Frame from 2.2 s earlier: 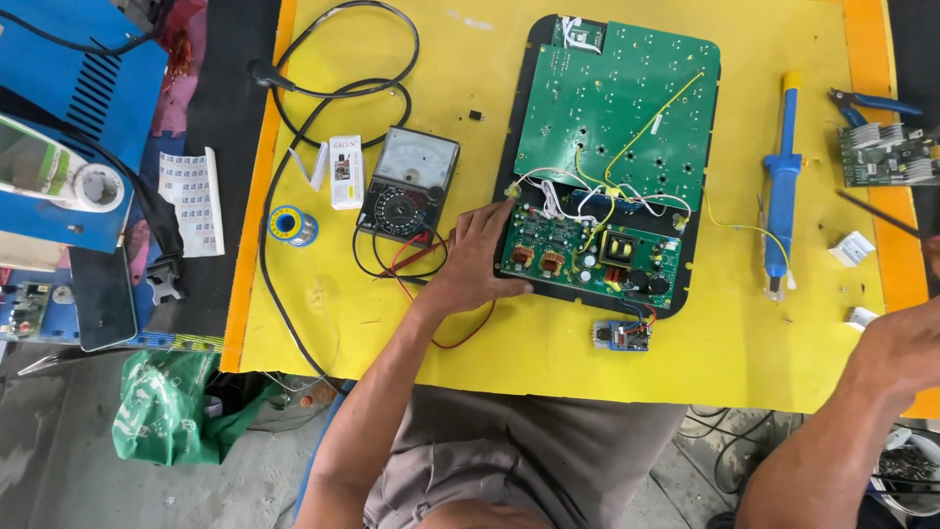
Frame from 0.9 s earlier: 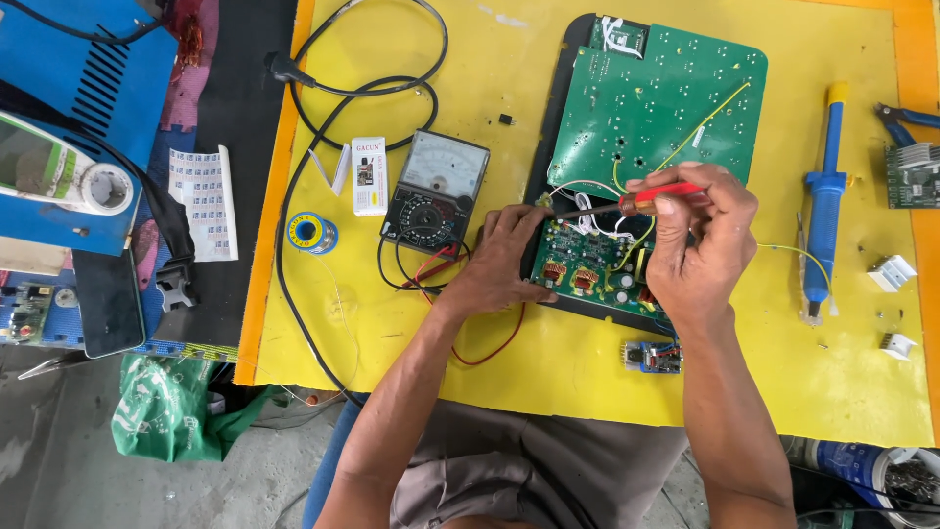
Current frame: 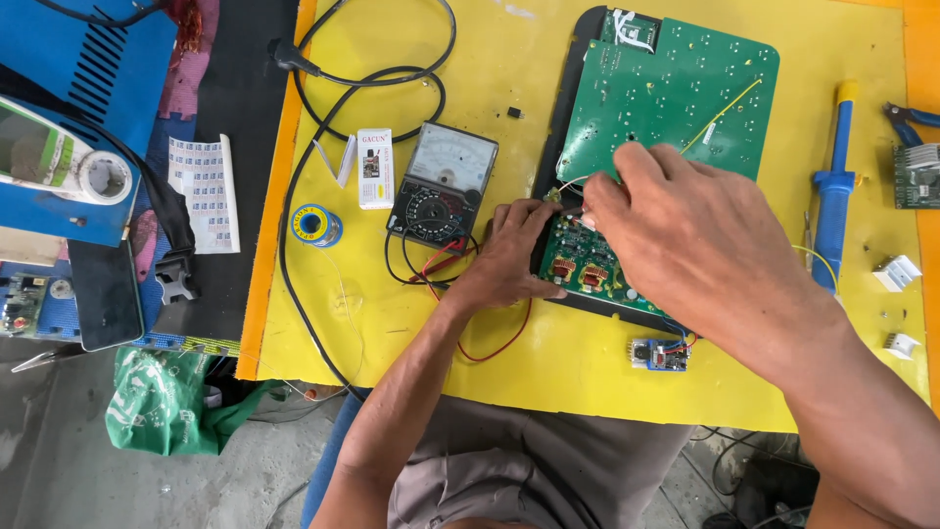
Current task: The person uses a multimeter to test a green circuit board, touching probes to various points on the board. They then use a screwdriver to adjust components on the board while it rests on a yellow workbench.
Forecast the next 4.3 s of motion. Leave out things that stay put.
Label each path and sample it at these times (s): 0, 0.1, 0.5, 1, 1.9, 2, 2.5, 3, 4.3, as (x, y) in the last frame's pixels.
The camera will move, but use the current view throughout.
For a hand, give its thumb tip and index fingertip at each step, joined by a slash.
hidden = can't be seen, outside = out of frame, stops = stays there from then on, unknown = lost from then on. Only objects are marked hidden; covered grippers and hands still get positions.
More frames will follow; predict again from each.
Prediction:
red-handled screwdriver: (585, 215) (574, 212) (582, 206) (591, 200) (590, 199) (594, 197) (596, 203) (602, 203) (593, 204)
right hand: (614, 206)/(627, 213) (582, 209)/(640, 212) (610, 189)/(623, 203) (612, 169)/(634, 165) (646, 172)/(627, 154) (632, 174)/(645, 162) (622, 175)/(628, 175) (631, 166)/(634, 162) (595, 182)/(631, 187)

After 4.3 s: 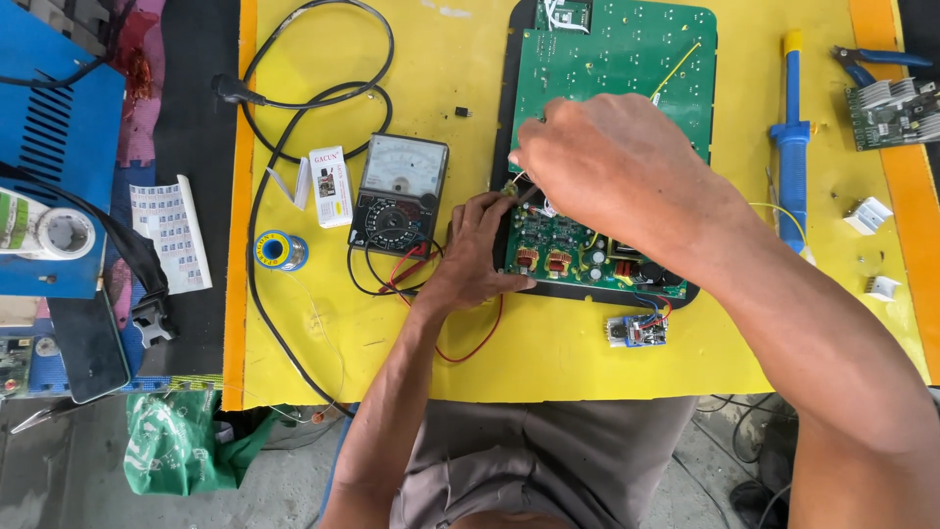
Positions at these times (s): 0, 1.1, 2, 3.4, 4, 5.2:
red-handled screwdriver: (529, 193) (557, 185) (767, 228) (756, 226) stops
left hand: (535, 283)/(517, 201) (537, 285)/(523, 195) (563, 245)/(595, 226) (599, 354)/(605, 319) (495, 242)/(500, 230) (510, 230)/(514, 212)
right hand: (523, 171)/(560, 170) (587, 186)/(609, 176) (740, 278)/(734, 267) (704, 321)/(695, 312) (718, 248)/(710, 234) (732, 253)/(732, 235)

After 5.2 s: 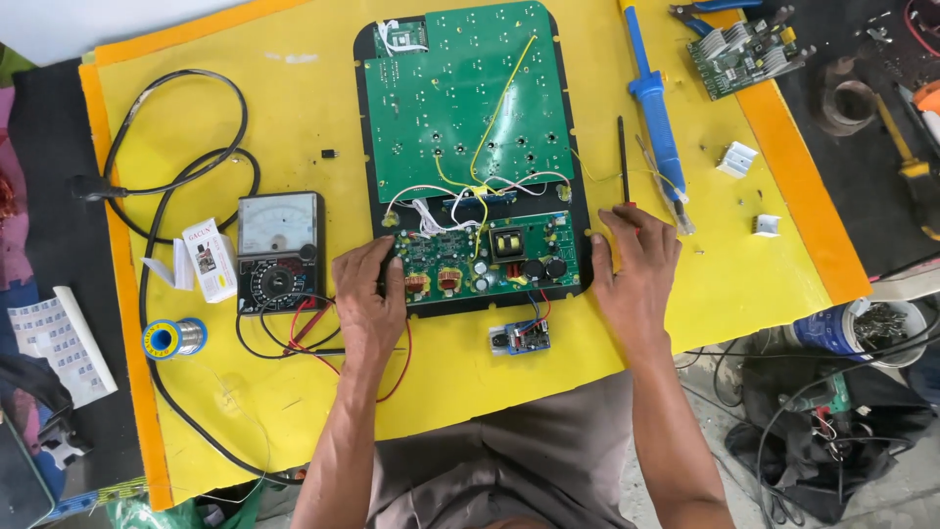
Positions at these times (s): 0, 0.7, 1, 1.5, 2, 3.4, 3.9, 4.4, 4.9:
left hand: (393, 260)/(394, 241) (441, 302)/(399, 247) (443, 305)/(397, 248) (444, 303)/(395, 245) (442, 303)/(399, 245) (532, 309)/(520, 235) (548, 289)/(544, 226) (545, 288)/(544, 240) (547, 286)/(545, 241)
right hand: (603, 232)/(600, 214) (564, 286)/(572, 253) (700, 236)/(697, 231) (720, 143)/(720, 144) (589, 280)/(587, 280) (596, 275)/(593, 272) (596, 281)/(595, 276) (593, 283)/(595, 279) (584, 277)/(586, 274)

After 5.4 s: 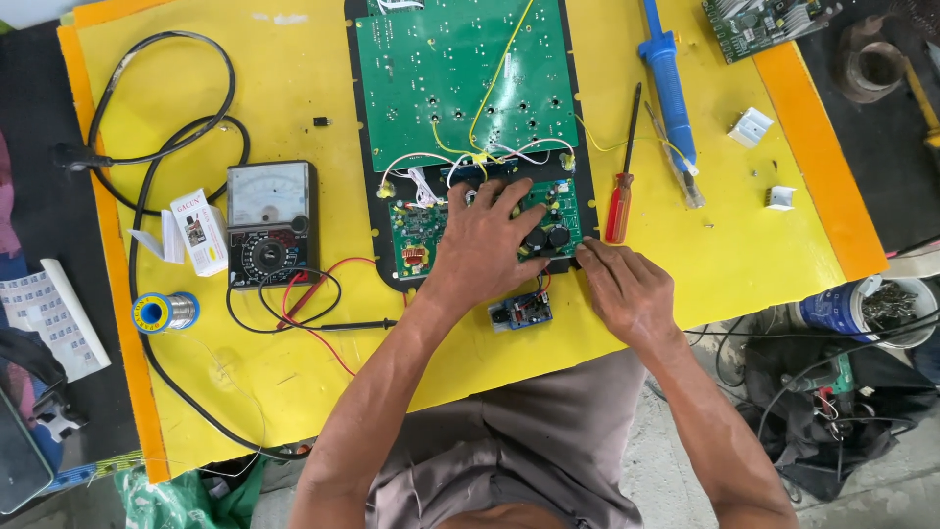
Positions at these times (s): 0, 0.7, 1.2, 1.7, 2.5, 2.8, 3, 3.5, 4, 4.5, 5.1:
green circuit boards on black panel: (470, 132) (470, 132) (470, 132) (473, 127) (464, 107) stops
left hand: (545, 259)/(541, 211) (557, 263)/(555, 201) (510, 248)/(509, 203) (377, 173)/(367, 172) (366, 163)/(366, 153) (374, 167)/(364, 155) (369, 167)/(364, 156) (380, 170)/(366, 157) (470, 239)/(438, 150) (463, 239)/(438, 150) (493, 240)/(479, 204)
right hand: (580, 261)/(576, 255) (636, 248)/(625, 235) (636, 192)/(624, 171) (592, 166)/(589, 160) (595, 137)/(588, 135) (597, 136)/(588, 137) stops

